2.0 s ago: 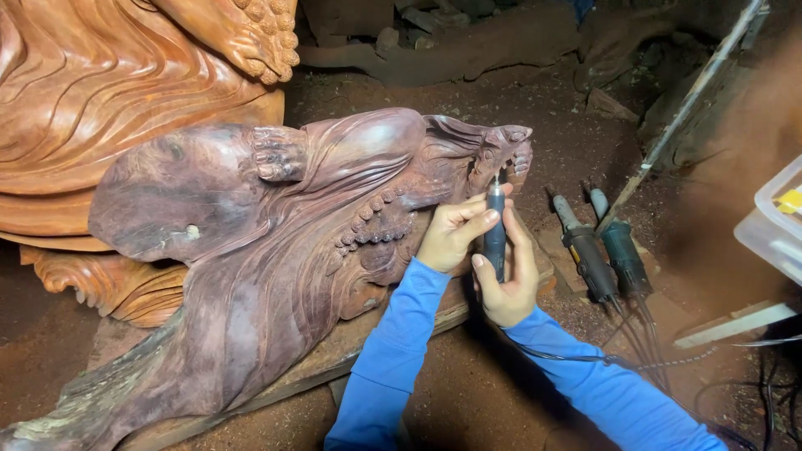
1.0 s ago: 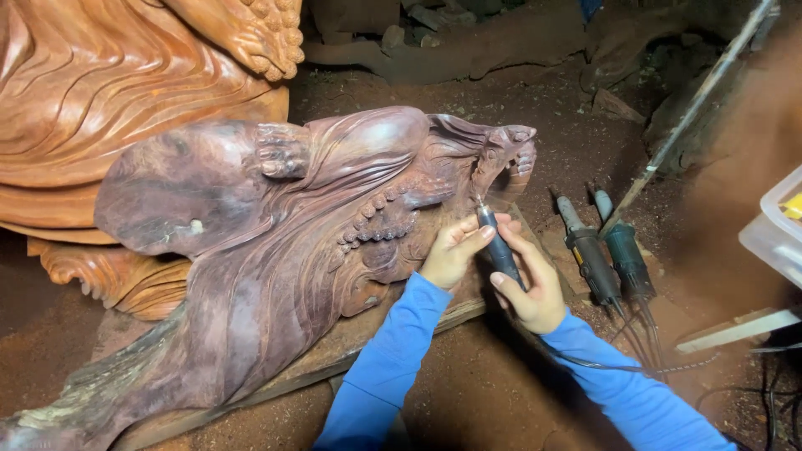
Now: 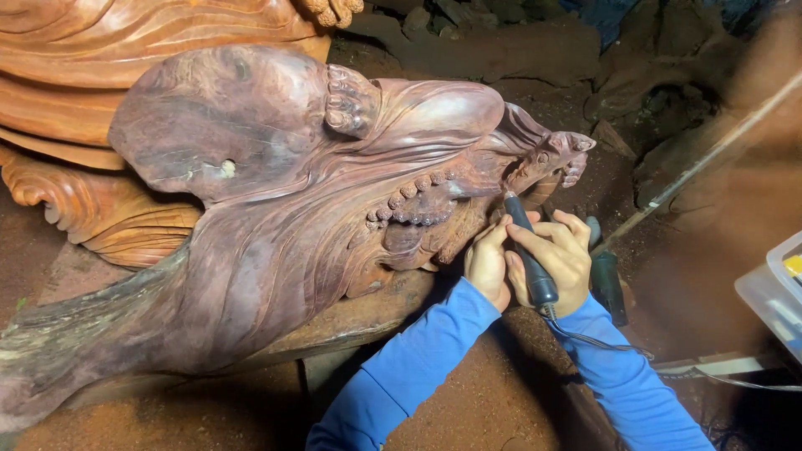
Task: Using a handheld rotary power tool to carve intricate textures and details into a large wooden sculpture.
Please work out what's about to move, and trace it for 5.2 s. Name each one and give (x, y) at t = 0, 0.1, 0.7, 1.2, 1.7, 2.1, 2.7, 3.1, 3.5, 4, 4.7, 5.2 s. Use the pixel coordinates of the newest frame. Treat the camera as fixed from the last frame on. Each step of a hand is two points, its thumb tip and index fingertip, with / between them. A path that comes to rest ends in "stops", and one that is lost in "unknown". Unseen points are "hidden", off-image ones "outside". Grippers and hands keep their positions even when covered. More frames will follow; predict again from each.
dark pen-shaped rotary carving tool: (528, 249) (528, 251) (535, 254) (519, 254) (528, 256) (526, 253) (529, 264) (501, 223) (517, 219) stops
left hand: (512, 214)/(535, 212) (513, 217)/(534, 214) (517, 220)/(532, 202) (502, 224)/(510, 209) (509, 232)/(527, 212) (507, 221)/(528, 207) (520, 233)/(534, 236) (482, 218)/(489, 213) (502, 212)/(509, 206) (499, 210)/(506, 209) (497, 210)/(502, 207) (499, 210)/(503, 201)
right hand: (507, 252)/(508, 228) (509, 254)/(507, 230) (505, 248)/(507, 233) (491, 247)/(492, 232) (503, 252)/(501, 238) (502, 248)/(501, 233) (546, 282)/(525, 243) (506, 240)/(517, 206) (520, 232)/(527, 205) (525, 232)/(535, 203) stops

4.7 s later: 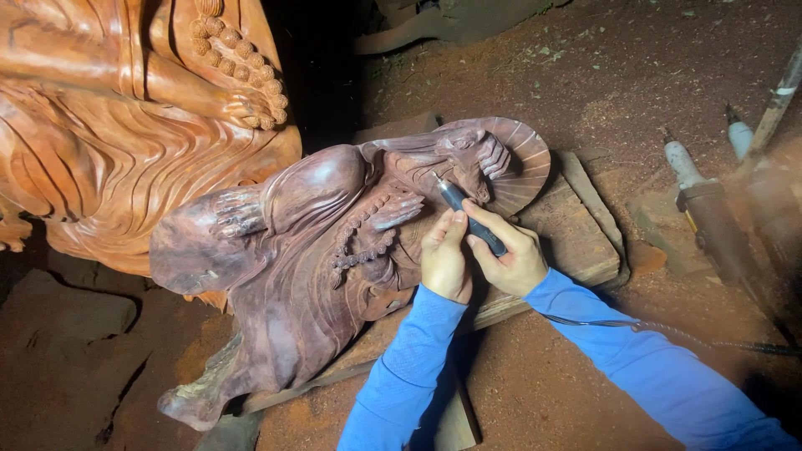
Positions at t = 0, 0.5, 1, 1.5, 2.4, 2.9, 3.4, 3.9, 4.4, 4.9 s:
dark pen-shaped rotary carving tool: (472, 218) (464, 220) (465, 220) (465, 224) (474, 223) (466, 221) (468, 215) (457, 213) (454, 217) (452, 216)
left hand: (462, 212)/(471, 205) (454, 214)/(461, 202) (453, 216)/(460, 203) (455, 218)/(464, 204) (460, 219)/(468, 208) (453, 213)/(462, 199) (455, 213)/(465, 198) (452, 215)/(465, 198) (442, 219)/(456, 205) (442, 218)/(455, 203)
right hand: (473, 235)/(463, 206) (463, 236)/(450, 212) (466, 235)/(453, 210) (469, 240)/(456, 213) (479, 238)/(468, 211) (484, 237)/(459, 201) (482, 232)/(454, 199) (472, 243)/(450, 204) stops

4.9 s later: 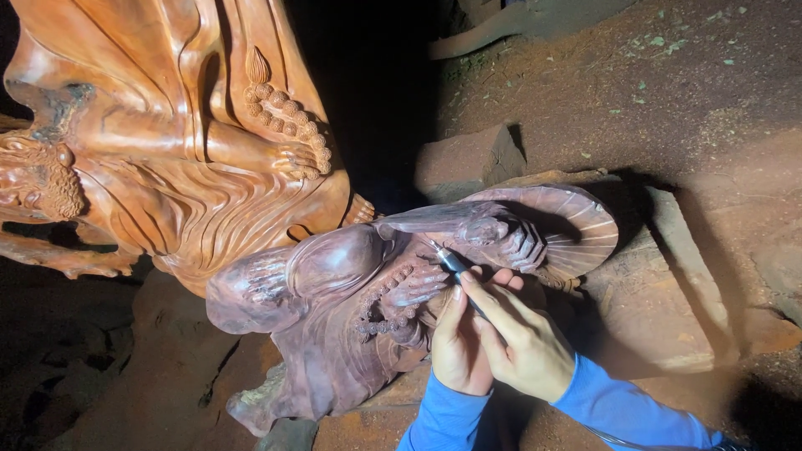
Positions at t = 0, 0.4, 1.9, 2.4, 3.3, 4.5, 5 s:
dark pen-shaped rotary carving tool: (474, 291) (480, 293) (477, 289) (470, 286) outside outside (706, 450)
left hand: (464, 290)/(480, 273) (469, 292)/(488, 276) (468, 292)/(486, 273) (466, 292)/(481, 273) outside outside outside
right hand: (486, 318)/(466, 279) (488, 320)/(470, 281) (492, 316)/(469, 281) (485, 316)/(464, 282) outside/(564, 434) outside outside/(703, 429)

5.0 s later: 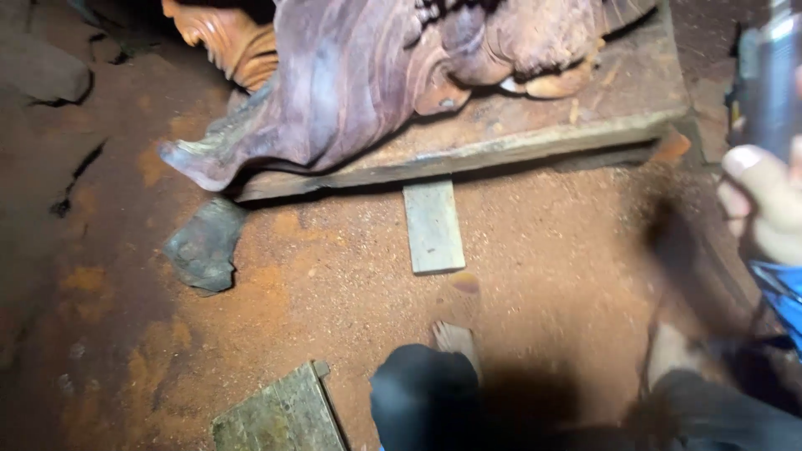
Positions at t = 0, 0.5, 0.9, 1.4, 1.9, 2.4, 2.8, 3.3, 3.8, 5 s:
dark pen-shaped rotary carving tool: (771, 106) (772, 43) outside (700, 38) outside outside outside outside outside outside
left hand: (404, 361)/(407, 362) (409, 300)/(415, 302) (428, 339)/(435, 340) (495, 217)/(496, 205) outside outside outside outside outside outside

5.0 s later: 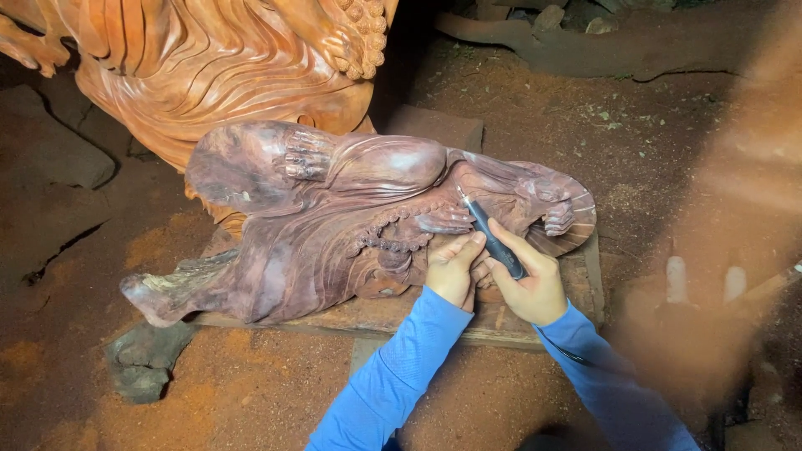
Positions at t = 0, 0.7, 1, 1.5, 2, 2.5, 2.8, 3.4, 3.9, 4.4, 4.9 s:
dark pen-shaped rotary carving tool: (494, 239) (492, 237) (487, 230) (486, 227) (486, 230) (487, 232) (491, 235) (519, 284) (501, 243) (502, 245) (508, 253)
left hand: (483, 235)/(490, 235) (484, 234)/(490, 233) (481, 231)/(485, 240) (483, 225)/(482, 242) (482, 227)/(481, 243) (480, 228)/(481, 244) (481, 233)/(485, 239) (507, 277)/(517, 268) (481, 240)/(488, 234) (484, 241)/(490, 238) (495, 247)/(501, 245)
right hand: (490, 257)/(488, 224) (491, 257)/(489, 224) (486, 250)/(484, 218) (483, 246)/(481, 213) (484, 248)/(482, 216) (482, 250)/(481, 217) (486, 253)/(483, 220) (523, 309)/(518, 267) (510, 265)/(505, 228) (511, 267)/(507, 229) (514, 274)/(510, 238)

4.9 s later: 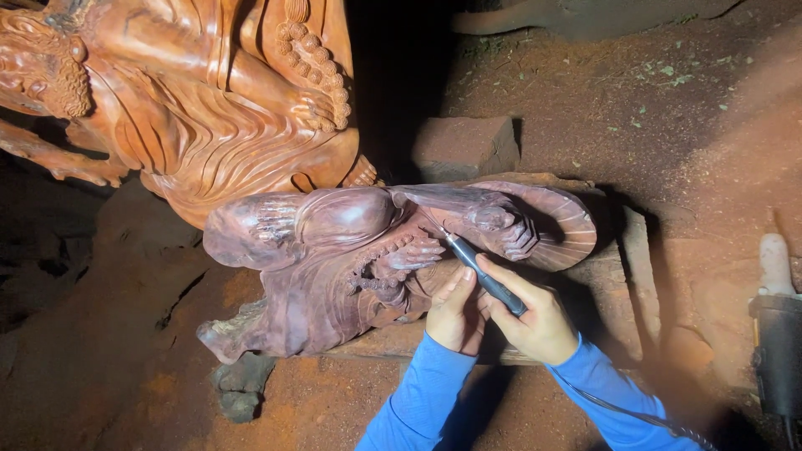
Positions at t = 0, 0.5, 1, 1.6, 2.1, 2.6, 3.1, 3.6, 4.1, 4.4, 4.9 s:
left hand: (476, 268)/(483, 264) (471, 262)/(480, 259) (466, 257)/(475, 255) (468, 273)/(483, 260) (460, 268)/(475, 261) (467, 274)/(480, 263) (470, 268)/(480, 259) (476, 280)/(491, 267) (472, 274)/(484, 268) (475, 277)/(489, 267) (463, 266)/(470, 254)
right hand: (489, 297)/(475, 262) (486, 291)/(471, 256) (480, 284)/(465, 251) (478, 298)/(473, 261) (472, 296)/(466, 257) (481, 299)/(473, 263) (480, 294)/(470, 261) (488, 302)/(482, 268) (489, 298)/(479, 265) (489, 299)/(484, 267) (481, 284)/(467, 258)

